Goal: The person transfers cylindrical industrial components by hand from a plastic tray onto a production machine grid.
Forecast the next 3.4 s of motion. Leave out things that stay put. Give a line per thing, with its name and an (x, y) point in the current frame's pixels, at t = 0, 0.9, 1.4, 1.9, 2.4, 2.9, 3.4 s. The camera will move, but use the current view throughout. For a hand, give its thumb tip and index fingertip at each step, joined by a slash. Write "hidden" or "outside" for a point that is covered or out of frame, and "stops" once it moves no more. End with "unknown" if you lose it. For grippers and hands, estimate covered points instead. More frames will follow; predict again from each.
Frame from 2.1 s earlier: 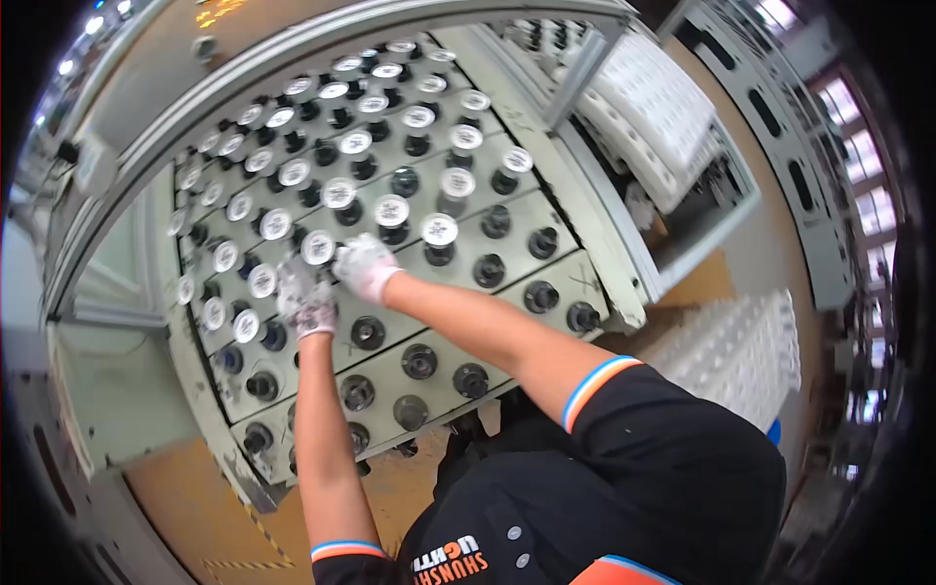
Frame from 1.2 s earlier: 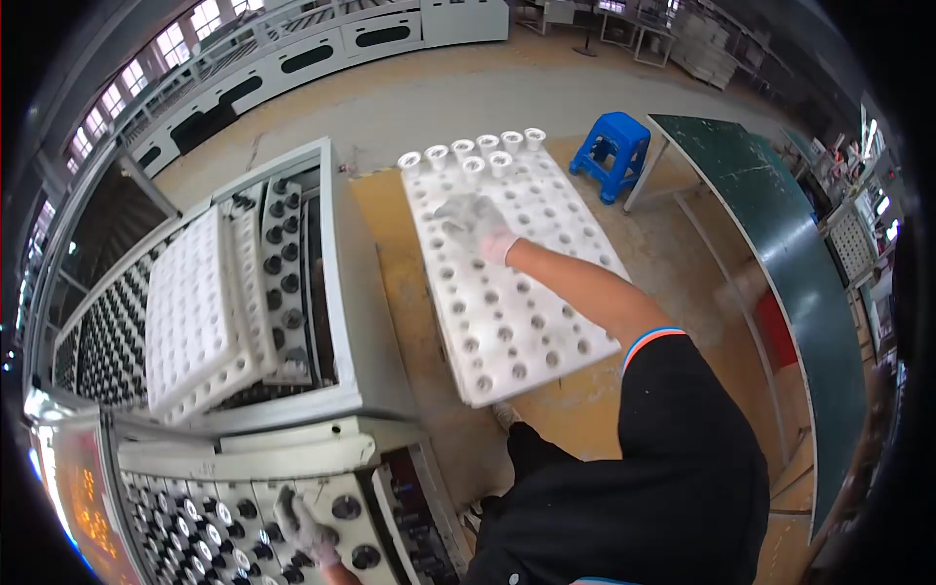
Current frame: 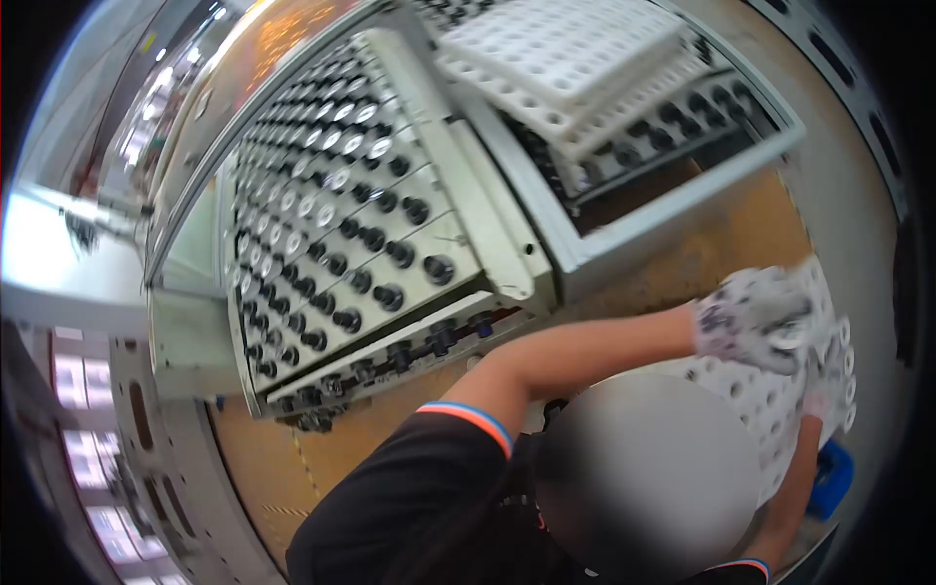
white lamp cup: (790, 332) (244, 317) (239, 317) (217, 306) stops
white lamp cup: (757, 299) (440, 161) (364, 185) (365, 201) (320, 193) stops
left hand: (780, 369)/(799, 311) (263, 318)/(251, 315) (257, 316)/(248, 314) (242, 291)/(235, 291) (273, 281)/(254, 267) (285, 270)/(276, 262) (437, 250)/(447, 235)
right hand: (815, 359)/(836, 341) (453, 164)/(475, 129) (395, 199)/(391, 173) (388, 212)/(392, 172) (333, 223)/(344, 218) (335, 228)/(339, 212) (801, 374)/(813, 369)

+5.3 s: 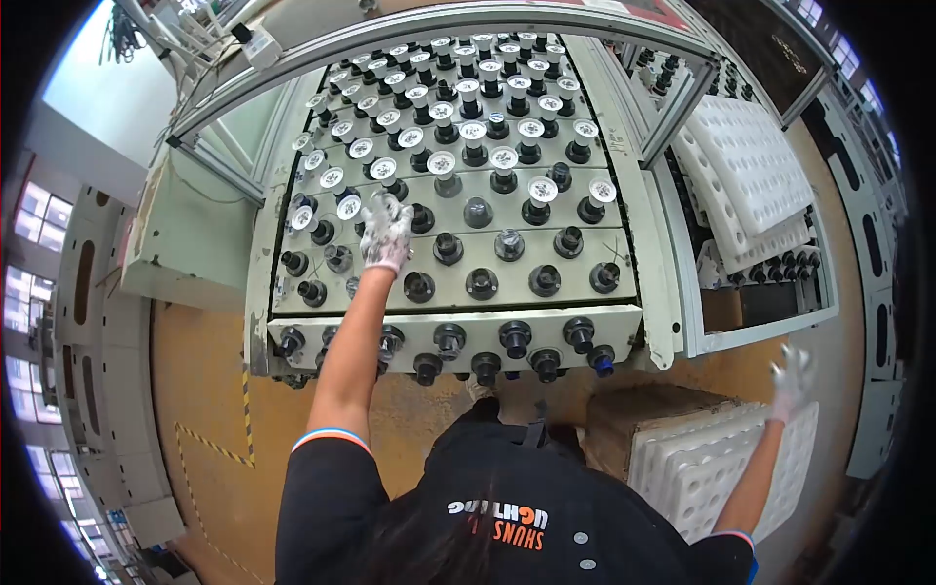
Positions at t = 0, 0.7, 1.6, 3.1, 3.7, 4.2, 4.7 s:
white foam tray with holes: (728, 471) (728, 471) (728, 471) (763, 459) (759, 169) (751, 170) (751, 170)
white lamp cup: (380, 206) (408, 201) (410, 195) hidden hidden hidden hidden
white lamp cup: (790, 366) (571, 220) (575, 221) hidden hidden hidden hidden
white lamp cup: hidden hidden hidden hidden (698, 487) (677, 459) (646, 419)
white lamp cup: hidden hidden hidden hidden outside (664, 569) hidden
left hand: (409, 211)/(387, 200) (423, 210)/(396, 184) (468, 216)/(457, 176) (700, 517)/(701, 502) (749, 277)/(748, 261) (674, 510)/(700, 514) (646, 438)/(650, 413)
right hand: (798, 366)/(808, 353) (564, 231)/(569, 208) (596, 244)/(597, 238) (728, 567)/(740, 562) (679, 577)/(693, 574) (659, 565)/(683, 557) (660, 537)/(685, 529)

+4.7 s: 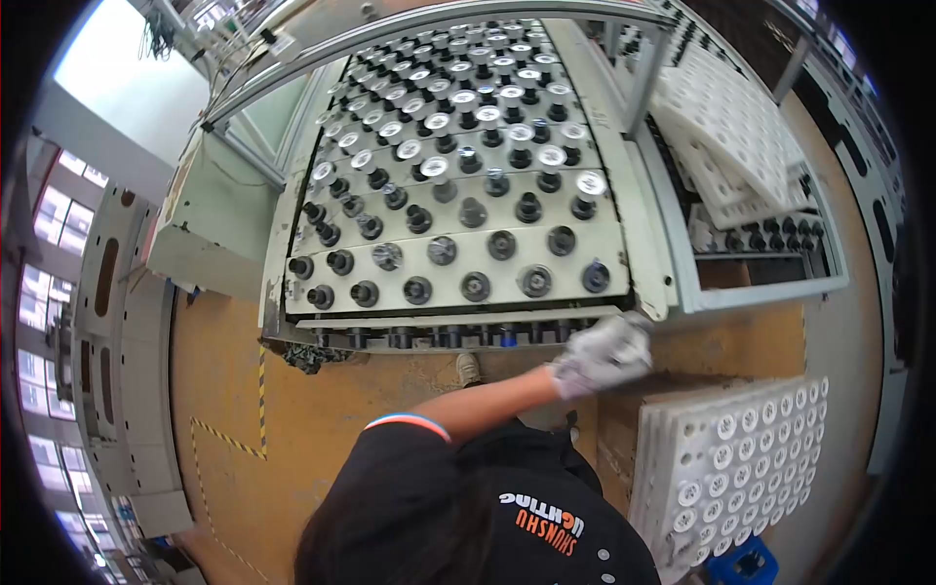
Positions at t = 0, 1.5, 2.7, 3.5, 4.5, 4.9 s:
white lamp cup: (632, 348) (298, 195) hidden hidden hidden hidden
white lamp cup: hidden hidden (698, 499) (693, 518) (490, 189) (499, 200)
white lamp cup: hidden hidden hidden hidden (706, 414) (561, 171)
left hand: (634, 368)/(636, 342) (331, 206)/(318, 184) (362, 194)/(358, 180) (662, 523)/(684, 525) (503, 207)/(492, 181) (500, 213)/(500, 183)
right hand: (670, 513)/(697, 504) (417, 209)/(409, 191) (617, 306)/(618, 299) (696, 533)/(723, 523) (703, 416)/(733, 404) (552, 183)/(563, 158)

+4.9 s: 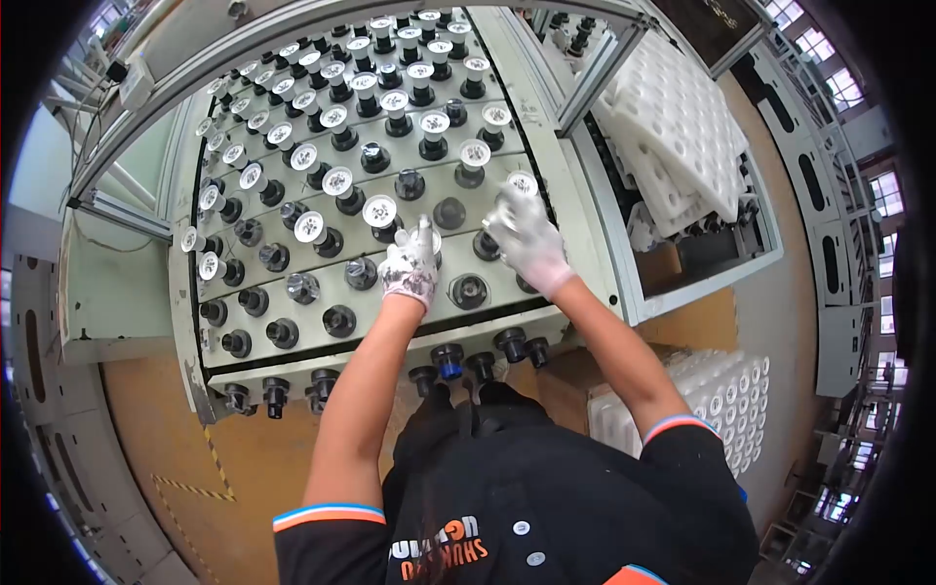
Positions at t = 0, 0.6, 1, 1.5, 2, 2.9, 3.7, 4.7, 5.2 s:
white lamp cup: (505, 212) (449, 194) (432, 206) stops
white lamp cup: hidden hidden hidden hidden (692, 439) (692, 456) (194, 278) stops
white lamp cup: hidden hidden hidden hidden hidden (663, 473) (342, 284) (245, 258) (248, 286)
left hand: (429, 257)/(423, 217) (405, 283)/(381, 236) (418, 284)/(409, 235) (437, 288)/(413, 251) (668, 455)/(696, 434) (672, 472)/(693, 447) (209, 280)/(195, 269) (231, 290)/(211, 259) (237, 290)/(216, 266)
right hand: (494, 229)/(507, 193) (442, 217)/(446, 174) (471, 218)/(476, 216) (546, 293)/(559, 280) (676, 493)/(689, 483) (660, 474)/(682, 459) (348, 297)/(345, 255) (241, 282)/(240, 265) (250, 321)/(243, 299)

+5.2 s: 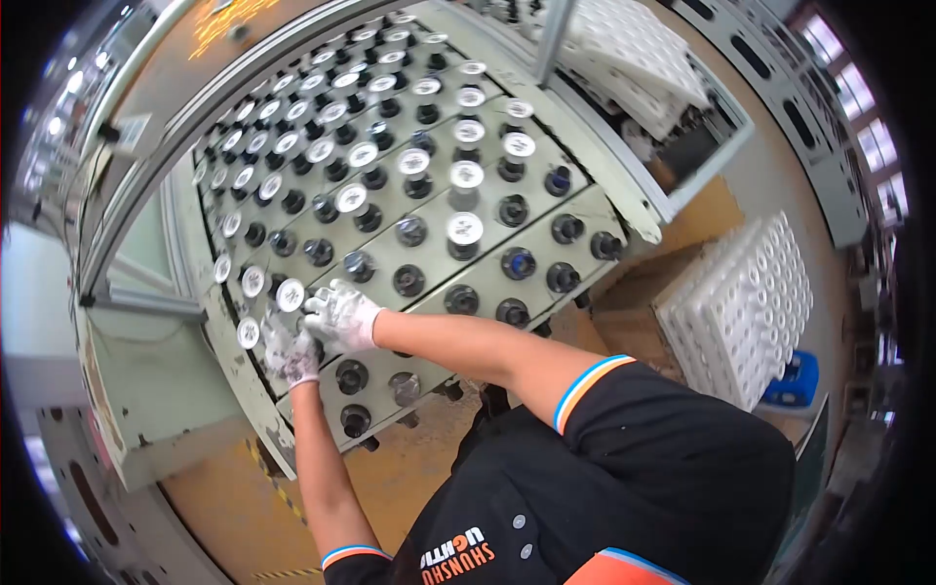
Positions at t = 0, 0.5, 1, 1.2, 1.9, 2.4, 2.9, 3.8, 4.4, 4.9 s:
white lamp cup: hidden (782, 284) (781, 281) (766, 269) (749, 247) (384, 253) (369, 252) (439, 208) (439, 208) hidden
white lamp cup: hidden (810, 367) (796, 363) (787, 354) (775, 319) (760, 287) (580, 157) (572, 116) (586, 110) hidden
left hand: (300, 322)/(268, 306) (492, 279)/(478, 256) (760, 302)/(771, 283) (753, 299)/(764, 280) (746, 264)/(741, 247) (408, 243)/(364, 244) (390, 249)/(360, 242) (433, 237)/(408, 206) (430, 241)/(403, 223) (676, 262)/(676, 250)
right hand: (331, 340)/(316, 320) (716, 311)/(713, 304) (774, 365)/(786, 350) (770, 358)/(782, 338) (766, 359)/(776, 339) (753, 292)/(763, 278) (569, 182)/(564, 145) (535, 149)/(531, 121) (538, 142)/(542, 125) (771, 302)/(772, 296)

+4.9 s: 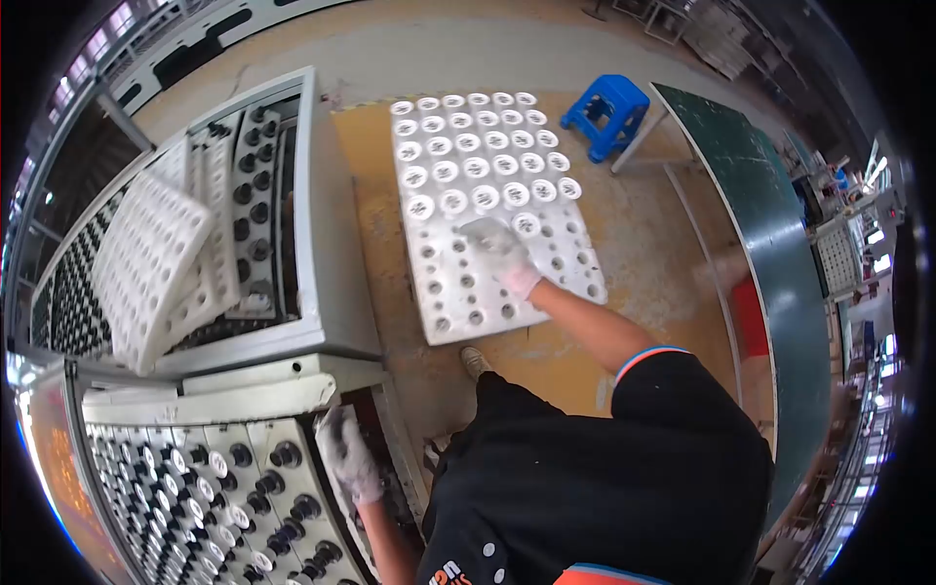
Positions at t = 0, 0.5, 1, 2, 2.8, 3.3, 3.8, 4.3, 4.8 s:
white lamp cup: (526, 224) (482, 230) (428, 239) outside outside outside hidden hidden hidden
white lamp cup: (569, 187) hidden hidden outside outside outside hidden hidden hidden
white lamp cup: (420, 208) (420, 208) (420, 208) (420, 208) (420, 208) (420, 208) (420, 208) (422, 199) (385, 219)
left hand: (347, 425)/(336, 411) (520, 240)/(518, 206) (452, 253)/(414, 226) outside outside outside (363, 467)/(347, 451) (463, 208)/(446, 185) (413, 224)/(376, 210)
right hand: (468, 247)/(461, 239) (547, 201)/(536, 173) (543, 201)/(535, 168) outside outside outside (455, 321)/(445, 318) (495, 188)/(473, 182) (488, 208)/(472, 184)

